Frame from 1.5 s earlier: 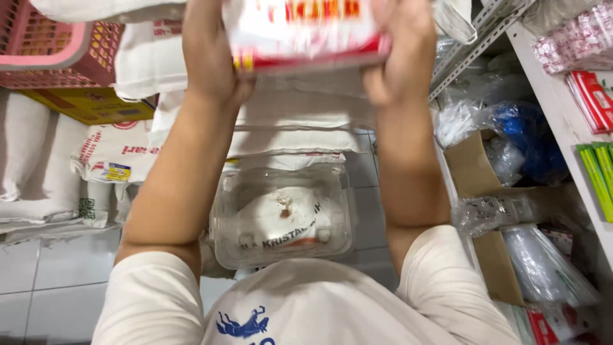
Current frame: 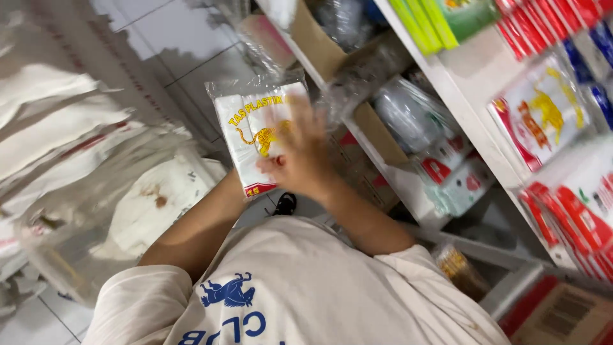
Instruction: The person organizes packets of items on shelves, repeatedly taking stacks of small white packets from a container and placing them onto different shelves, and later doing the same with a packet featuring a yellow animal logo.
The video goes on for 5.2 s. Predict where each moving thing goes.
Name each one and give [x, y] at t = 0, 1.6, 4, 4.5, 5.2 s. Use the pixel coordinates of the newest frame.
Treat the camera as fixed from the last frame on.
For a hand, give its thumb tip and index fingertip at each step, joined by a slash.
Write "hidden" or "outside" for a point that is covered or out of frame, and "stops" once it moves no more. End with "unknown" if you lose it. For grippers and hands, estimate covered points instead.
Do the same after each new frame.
white Tiger plastic bag packet: [263, 134] [588, 73] hidden hidden hidden
left hand: [254, 127]/[278, 100] [572, 40]/[576, 29] unknown
right hand: [259, 157]/[272, 106] outside unknown

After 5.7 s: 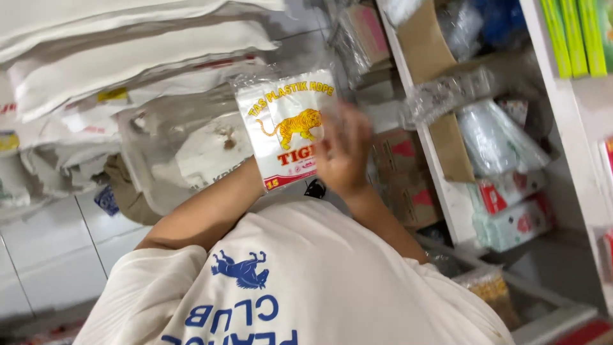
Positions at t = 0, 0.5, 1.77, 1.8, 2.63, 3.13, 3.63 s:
white Tiger plastic bag packet: [290, 127] [382, 121] [528, 160] [534, 162] [599, 178] outside outside
left hand: [291, 109]/[322, 108] [356, 103]/[387, 83] [507, 221]/[550, 179] [508, 209]/[547, 166] [559, 214]/[587, 166] outside outside
right hand: [315, 142]/[321, 113] [363, 117]/[395, 80] [525, 163]/[495, 123] [528, 163]/[499, 124] [540, 188]/[524, 158] [608, 195]/outside outside

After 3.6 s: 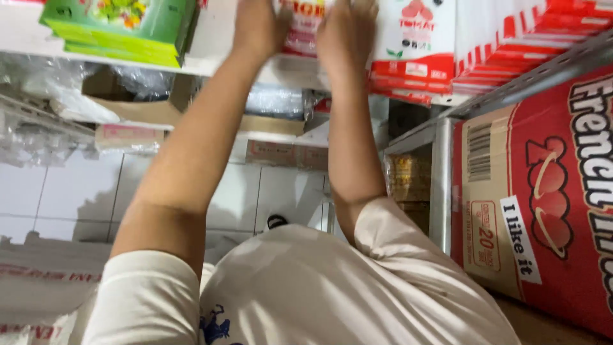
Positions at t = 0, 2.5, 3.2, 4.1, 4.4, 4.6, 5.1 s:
white Tiger plastic bag packet: [306, 11] hidden [175, 115] stops
white Tiger plastic bag packet: hidden outside outside [147, 257] [142, 263] [136, 251] [223, 169]
left hand: [286, 10]/outside outside outside/[44, 342] [115, 248]/[133, 203] [137, 242]/[145, 208] [118, 229]/[133, 205] [236, 184]/[204, 139]
right hand: [329, 17]/outside outside outside/[67, 323] [138, 284]/[104, 242] [139, 273]/[106, 235] [144, 276]/[121, 220] [233, 149]/[192, 138]

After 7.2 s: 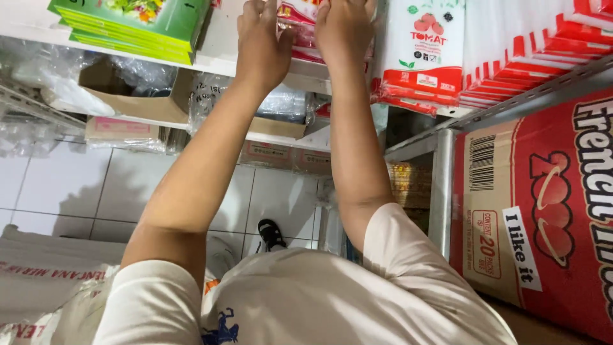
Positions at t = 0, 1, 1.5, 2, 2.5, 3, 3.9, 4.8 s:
white Tiger plastic bag packet: [305, 11] hidden hidden hidden hidden outside outside hidden
white Tiger plastic bag packet: hidden hidden hidden outside outside [121, 244] [221, 146] [251, 136]
right hand: [325, 4]/outside outside unknown

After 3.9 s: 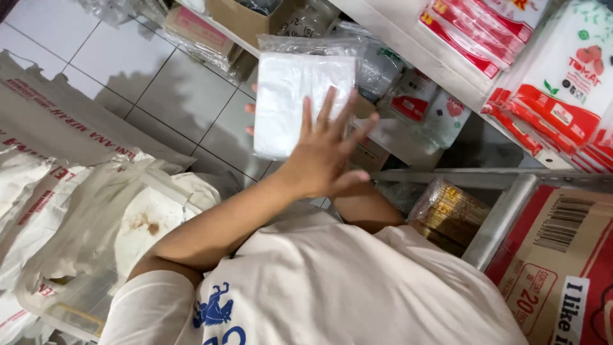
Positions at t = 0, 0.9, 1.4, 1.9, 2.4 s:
white Tiger plastic bag packet: [305, 99] [323, 104] [328, 87] [391, 32] outside
left hand: [365, 178]/[369, 122] [326, 106]/[315, 55] [318, 141]/[317, 99] unknown
right hand: [330, 106]/[292, 72] [339, 92]/[310, 61] [347, 85]/[371, 57] unknown

